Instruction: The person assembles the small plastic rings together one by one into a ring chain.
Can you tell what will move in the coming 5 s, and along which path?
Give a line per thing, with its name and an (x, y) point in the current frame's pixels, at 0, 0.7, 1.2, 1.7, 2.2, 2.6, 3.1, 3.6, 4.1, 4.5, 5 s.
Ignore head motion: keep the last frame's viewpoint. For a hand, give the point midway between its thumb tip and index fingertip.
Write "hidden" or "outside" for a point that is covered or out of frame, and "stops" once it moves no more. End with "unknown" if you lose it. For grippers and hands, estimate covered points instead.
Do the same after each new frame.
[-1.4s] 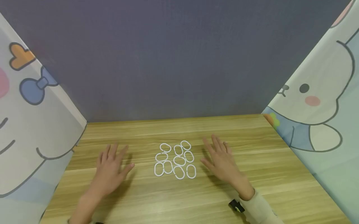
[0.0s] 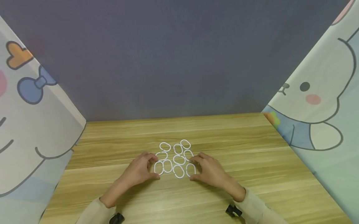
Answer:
white plastic ring: (159, 168) (158, 169) (159, 169) (158, 165) (160, 157) (163, 154) (166, 155) (167, 155) (169, 158) stops
white plastic ring: (191, 170) (191, 171) (191, 171) (192, 168) (188, 159) (184, 155) (178, 156) (178, 156) (177, 155) (178, 153) (178, 152)
left hand: (157, 174) (158, 175) (158, 174) (157, 168) (159, 160) (163, 157) (165, 158) (167, 158) (170, 160) (170, 163) (166, 160)
right hand: (190, 173) (190, 175) (191, 176) (192, 173) (187, 162) (182, 157) (176, 159) (175, 159) (174, 158) stops

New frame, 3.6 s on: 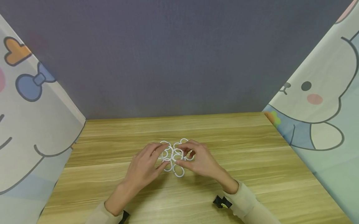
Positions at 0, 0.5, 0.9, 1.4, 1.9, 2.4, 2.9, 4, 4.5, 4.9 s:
white plastic ring: (167, 154) (169, 157) (169, 159) (171, 158) (173, 159) (165, 156) (159, 154) stops
white plastic ring: (178, 155) (177, 154) (178, 152) (178, 151) (176, 155) (168, 149) (161, 145) stops
left hand: (167, 157) (170, 159) (170, 162) (166, 159) (170, 163) (161, 155) (153, 149) stops
right hand: (175, 158) (174, 157) (176, 155) (176, 155) (174, 159) (174, 159) (175, 171) (178, 176) stops

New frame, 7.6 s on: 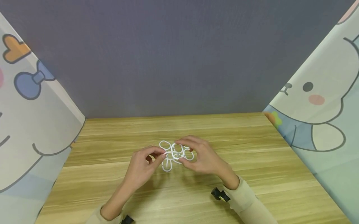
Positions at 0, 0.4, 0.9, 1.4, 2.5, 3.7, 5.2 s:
white plastic ring: (172, 156) (172, 156) (169, 153) (164, 151) (168, 154) (164, 154) (158, 152)
white plastic ring: (177, 151) (178, 152) (178, 151) (177, 151) (176, 150) (164, 147) (159, 143)
left hand: (164, 158) (164, 158) (161, 156) (156, 152) (161, 158) (156, 150) (150, 147)
right hand: (176, 154) (175, 155) (176, 155) (178, 154) (181, 155) (172, 156) (166, 170)

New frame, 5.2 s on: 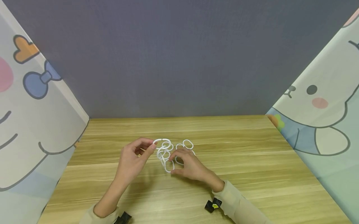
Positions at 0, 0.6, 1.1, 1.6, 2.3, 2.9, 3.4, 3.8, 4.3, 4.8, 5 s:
white plastic ring: (162, 144) (163, 144) (164, 144) (163, 145) (163, 145) (167, 147) (171, 152) (172, 152) (170, 150) (168, 149) (171, 151)
white plastic ring: (169, 166) (170, 167) (171, 169) (172, 171) (178, 154) (184, 146) (181, 147) (179, 148) (180, 146) (182, 145) (184, 145)
left hand: (153, 147) (154, 148) (155, 148) (155, 148) (155, 148) (159, 151) (163, 155) (163, 155) (161, 153) (161, 153) (163, 156)
right hand: (169, 171) (168, 175) (168, 174) (169, 176) (178, 159) (184, 146) (180, 149) (177, 153) stops

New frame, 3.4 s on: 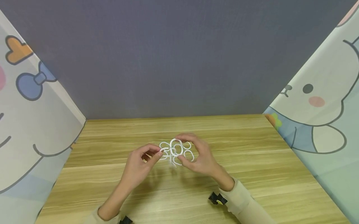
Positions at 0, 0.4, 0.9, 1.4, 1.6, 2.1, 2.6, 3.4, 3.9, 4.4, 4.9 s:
white plastic ring: (168, 152) (168, 153) (167, 151) (165, 149) (167, 151) (174, 161) (169, 164) (161, 153) stops
white plastic ring: (177, 147) (175, 148) (176, 146) (178, 145) (180, 145) (178, 148) (175, 152) (163, 146) stops
left hand: (160, 156) (160, 155) (158, 154) (158, 154) (160, 156) (165, 163) (167, 161) (154, 151) stops
right hand: (177, 149) (174, 153) (174, 154) (174, 154) (176, 154) (175, 157) (172, 162) (178, 148) (177, 153) (178, 160) (180, 164)

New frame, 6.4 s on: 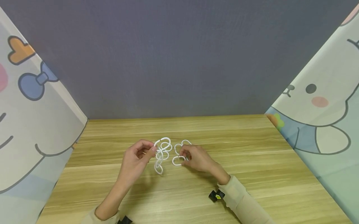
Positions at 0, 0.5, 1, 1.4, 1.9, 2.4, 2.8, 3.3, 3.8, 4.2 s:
white plastic ring: (162, 145) (162, 145) (164, 147) (167, 150) (172, 157) (172, 159) (172, 159) (170, 152) (173, 158) (171, 157)
white plastic ring: (179, 161) (177, 158) (182, 157) (181, 160) (180, 160) (179, 161) (179, 161) (181, 146) (180, 147) (174, 149)
left hand: (154, 150) (154, 150) (156, 151) (159, 153) (165, 157) (166, 159) (166, 158) (163, 156) (165, 159) (164, 155)
right hand: (180, 164) (179, 160) (181, 154) (180, 154) (179, 153) (177, 155) (177, 155) (183, 142) (183, 144) (177, 150)

